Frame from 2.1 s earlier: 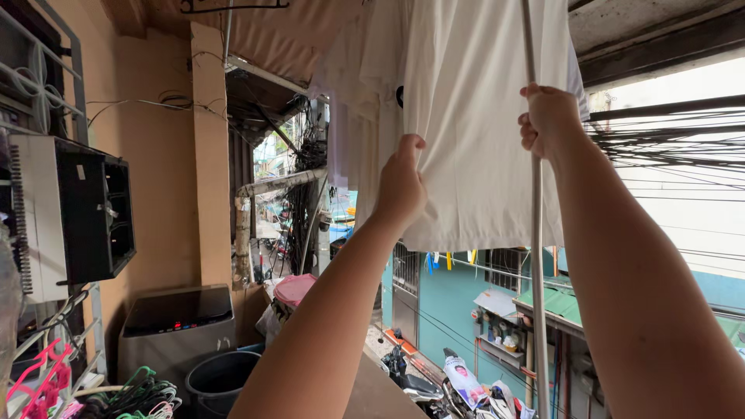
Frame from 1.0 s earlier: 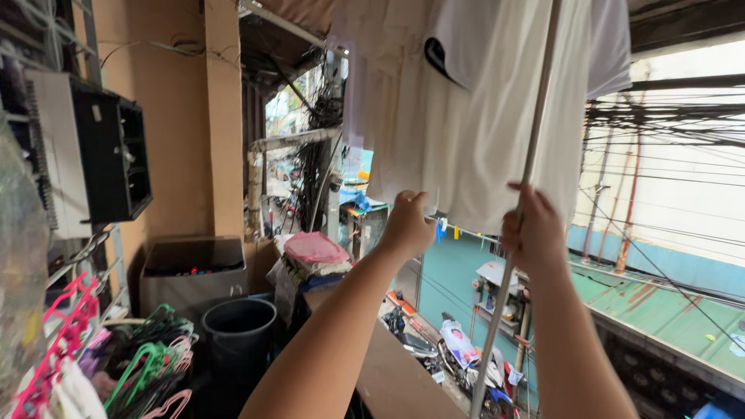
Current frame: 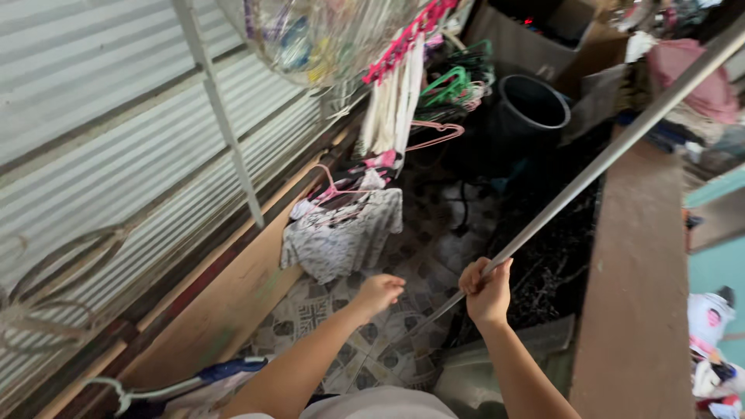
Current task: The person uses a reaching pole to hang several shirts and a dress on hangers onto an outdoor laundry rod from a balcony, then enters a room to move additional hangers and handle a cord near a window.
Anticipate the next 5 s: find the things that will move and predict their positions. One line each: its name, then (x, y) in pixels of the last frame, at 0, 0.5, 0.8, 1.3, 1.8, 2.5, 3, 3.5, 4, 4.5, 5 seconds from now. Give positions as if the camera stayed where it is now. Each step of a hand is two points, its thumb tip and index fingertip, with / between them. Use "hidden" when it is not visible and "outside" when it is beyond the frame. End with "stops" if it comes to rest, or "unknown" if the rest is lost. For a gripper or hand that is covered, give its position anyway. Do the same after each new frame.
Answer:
metal reaching pole: (582, 180) (522, 212) (512, 215) (520, 225) (557, 235) (472, 267) (490, 256) (512, 235) (586, 185) (732, 270) hidden
cartoon-print shirt on pink hanger: (343, 233) (343, 233) (352, 221) (363, 216) (379, 248) (444, 251) (482, 217) (476, 215) (502, 127) (595, 123) hidden
left hand: (400, 290)/(403, 285) (333, 195)/(334, 199) (338, 184)/(341, 186) (364, 177)/(371, 176) (427, 237)/(426, 245) (519, 134)/(510, 141) (583, 65)/(581, 75) (632, 82)/outside (586, 224)/(586, 208) (474, 145)/(419, 55) outside
right hand: (514, 256)/(481, 280) (488, 240)/(462, 266) (480, 237)/(457, 260) (491, 242)/(467, 262) (497, 289)/(486, 309) (451, 328)/(444, 353) (452, 320)/(439, 342) (467, 310)/(448, 320) (485, 287)/(467, 280) (544, 358)/(517, 348) outside

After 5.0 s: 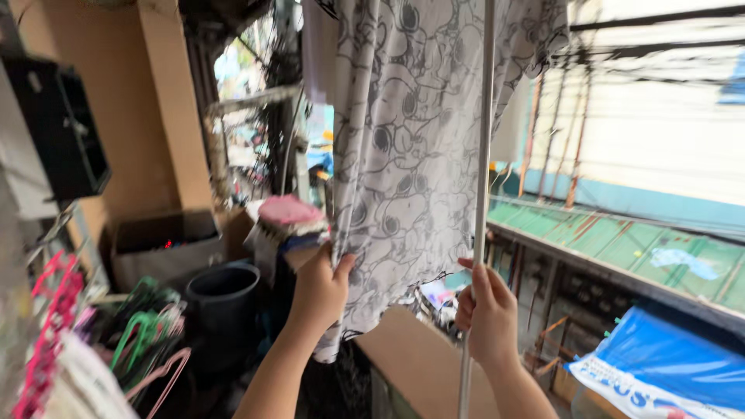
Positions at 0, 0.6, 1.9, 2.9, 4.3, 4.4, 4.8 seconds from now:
metal reaching pole: (483, 151) (566, 76) (460, 203) outside outside outside outside
cartoon-print shirt on pink hanger: (413, 151) outside (528, 132) stops
left hand: (353, 254)/(343, 245) (432, 87)/(444, 52) (433, 220)/(415, 193) outside outside outside outside
right hand: (479, 270)/(459, 265) (570, 41)/(551, 58) (444, 281)/(427, 300) outside outside outside outside

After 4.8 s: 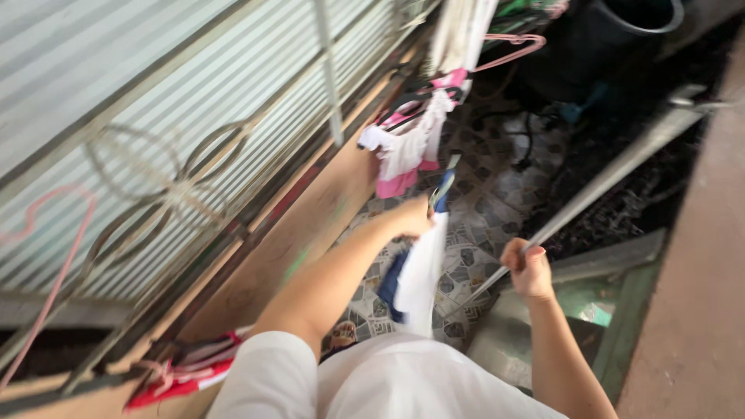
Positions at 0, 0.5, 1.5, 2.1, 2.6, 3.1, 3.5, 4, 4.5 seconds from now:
metal reaching pole: (570, 211) (501, 214) (582, 135) (738, 150) hidden hidden hidden hidden hidden
navy-sleeved white shirt on pale green hanger: (419, 256) (489, 133) (566, 95) outside hidden hidden hidden hidden hidden
left hand: (431, 224)/(427, 217) (508, 98)/(509, 83) (578, 168)/(574, 168) (617, 89)/(536, 1) outside unknown
right hand: (546, 249)/(515, 264) (505, 244)/(484, 267) (550, 188)/(519, 187) (578, 263)/(533, 276) outside unknown

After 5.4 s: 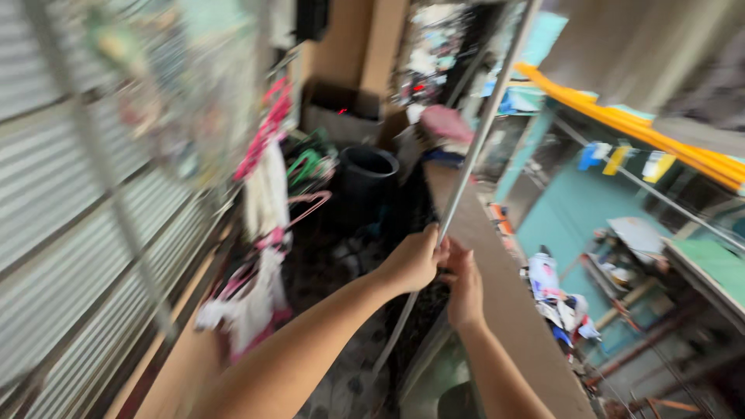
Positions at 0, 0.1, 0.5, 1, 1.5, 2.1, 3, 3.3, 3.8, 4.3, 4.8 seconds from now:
metal reaching pole: (473, 157) (434, 186) (311, 295) outside outside (255, 323) (347, 331) (345, 329) (345, 298) (389, 222) (421, 243)
pink-trimmed white shirt on black hanger: hidden hidden outside outside outside outside (281, 394) (348, 280) (338, 288) (353, 178) (409, 173)
left hand: (443, 253)/(440, 247) (395, 291)/(394, 285) outside outside outside outside (297, 309)/(292, 324) (306, 242)/(294, 251) (337, 217)/(323, 189) (392, 228)/(399, 231) (384, 208)/(319, 185)
right hand: (469, 253)/(445, 239) (424, 256)/(414, 242) (266, 365)/(287, 381) outside outside (239, 388)/(256, 404) (362, 346)/(361, 377) (357, 339)/(357, 369) (352, 319)/(345, 348) (377, 279)/(365, 281) (386, 344)/(384, 367)

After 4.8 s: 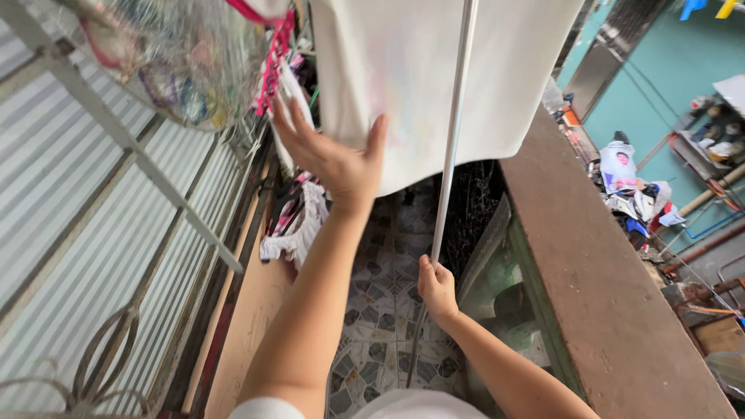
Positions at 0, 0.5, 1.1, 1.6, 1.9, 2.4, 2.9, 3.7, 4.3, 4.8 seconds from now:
metal reaching pole: (451, 151) outside hidden hidden hidden hidden outside (313, 191) outside (234, 372)
pink-trimmed white shirt on black hanger: (425, 70) outside hidden hidden hidden hidden hidden hidden hidden hidden
left hand: (384, 117)/(302, 104) outside unknown
right hand: (425, 258)/(426, 279) (593, 166)/(596, 136) unknown

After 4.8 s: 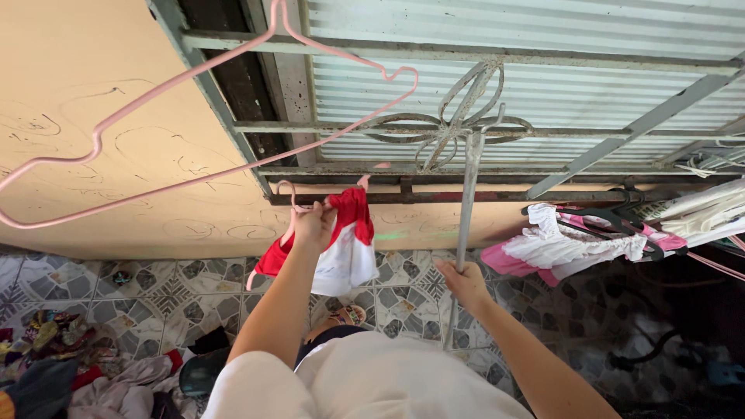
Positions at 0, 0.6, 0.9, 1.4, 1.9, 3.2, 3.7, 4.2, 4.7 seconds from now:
metal reaching pole: (464, 227) (511, 250) (560, 273) (611, 326) (642, 345) outside hidden hidden hidden
red-sleeved white shirt on pink hanger: (332, 244) (357, 267) (423, 295) (643, 297) outside outside hidden hidden hidden
left hand: (319, 203)/(319, 199) (396, 273)/(388, 271) (455, 309)/(446, 284) (600, 276)/(606, 272) outside outside unknown
right hand: (440, 264)/(446, 281) (477, 275)/(481, 293) (510, 291)/(511, 308) (573, 328)/(556, 342) (593, 336)/(570, 355) outside outside unknown

